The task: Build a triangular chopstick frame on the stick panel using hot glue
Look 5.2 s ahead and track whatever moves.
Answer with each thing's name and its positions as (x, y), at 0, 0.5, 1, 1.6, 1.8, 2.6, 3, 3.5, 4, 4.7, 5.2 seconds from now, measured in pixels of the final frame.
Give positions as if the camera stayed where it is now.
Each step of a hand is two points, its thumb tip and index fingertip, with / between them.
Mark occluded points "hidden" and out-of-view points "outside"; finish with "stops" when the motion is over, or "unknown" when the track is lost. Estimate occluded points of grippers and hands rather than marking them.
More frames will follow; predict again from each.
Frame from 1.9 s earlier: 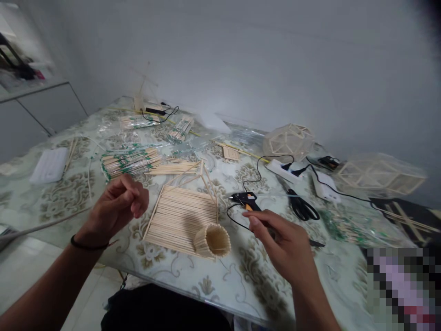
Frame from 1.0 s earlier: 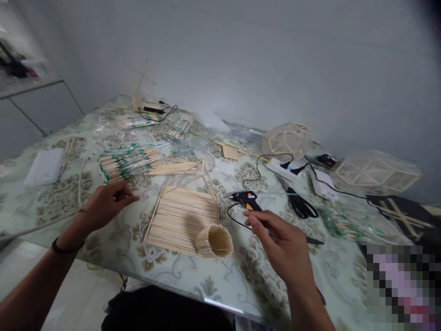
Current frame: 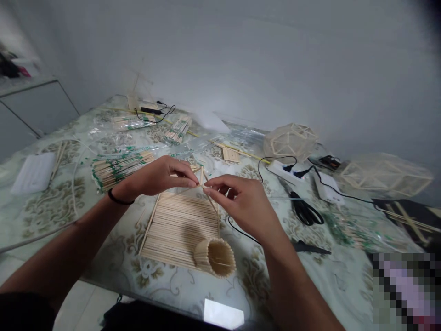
left hand: (195, 185)/(196, 187) (196, 182)/(194, 185) (192, 181)/(187, 185) (128, 109)/(122, 123) (132, 78)/(117, 105) (170, 144)/(163, 142) (188, 147)/(181, 158) (195, 155)/(189, 163) (200, 184)/(197, 187) (175, 132)/(160, 147) (178, 162)/(183, 164)
right hand: (204, 189)/(204, 188) (209, 188)/(207, 184) (206, 188)/(196, 183) (207, 188)/(199, 184) (218, 182)/(211, 179) (221, 177)/(216, 175) (199, 188)/(200, 164) (198, 187)/(199, 167) stops

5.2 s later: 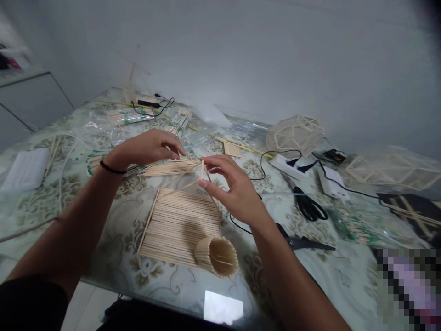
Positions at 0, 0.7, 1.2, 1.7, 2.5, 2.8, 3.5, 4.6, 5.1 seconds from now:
left hand: (176, 157)/(182, 159) (168, 148)/(182, 144) (175, 150)/(183, 144) (180, 139)/(184, 135) (177, 118)/(184, 97) (179, 122)/(189, 103) (170, 128)/(173, 113) (202, 183)/(201, 164) (198, 182)/(199, 165)
right hand: (198, 181)/(198, 163) (198, 181)/(198, 163) (198, 182)/(198, 163) (210, 173)/(203, 152) (176, 128)/(178, 136) (198, 123)/(200, 128) (220, 129)/(221, 132) (221, 159)/(214, 161) (207, 177)/(204, 169)

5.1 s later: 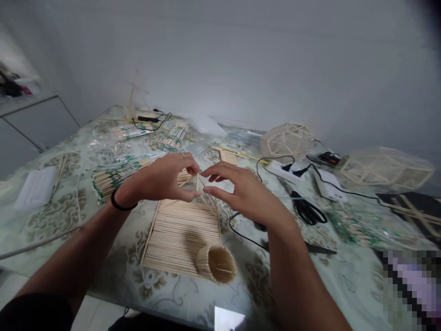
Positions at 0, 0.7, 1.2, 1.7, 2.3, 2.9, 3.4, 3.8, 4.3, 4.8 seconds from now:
right hand: (203, 188)/(201, 181) (204, 198)/(203, 202) (204, 199)/(204, 203) (226, 212)/(222, 215) (222, 220)/(218, 222) stops

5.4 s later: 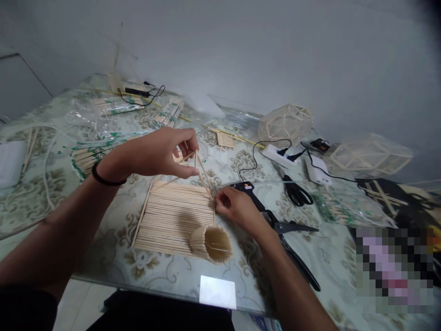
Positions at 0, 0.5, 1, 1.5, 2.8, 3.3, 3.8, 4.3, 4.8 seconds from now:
right hand: (219, 202)/(220, 203) (237, 187)/(239, 198) (217, 201)/(216, 204) (217, 202)/(217, 206) (225, 191)/(223, 195) (226, 193)/(220, 188) (233, 186)/(232, 189) (242, 182)/(239, 190) (252, 177)/(255, 187)

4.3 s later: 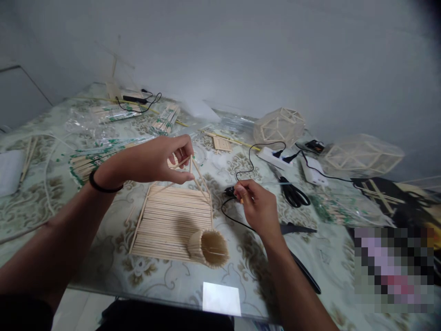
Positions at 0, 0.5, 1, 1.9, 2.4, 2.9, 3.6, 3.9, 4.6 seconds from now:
right hand: (237, 185)/(235, 193) (247, 180)/(250, 190) (252, 176)/(246, 180) (215, 207)/(209, 210) (215, 211)/(207, 216) (214, 214)/(208, 218) (212, 217)/(209, 220) (213, 221)/(208, 219) (213, 226)/(210, 224)

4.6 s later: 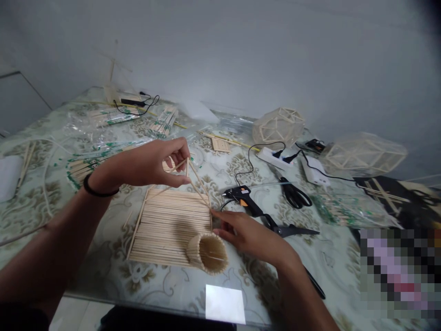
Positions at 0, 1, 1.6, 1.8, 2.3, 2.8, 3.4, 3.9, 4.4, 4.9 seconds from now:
right hand: (212, 230)/(210, 227) (210, 220)/(206, 222) (215, 213)/(209, 218) (213, 215)/(210, 221) (214, 213)/(211, 220) (210, 209)/(209, 206) stops

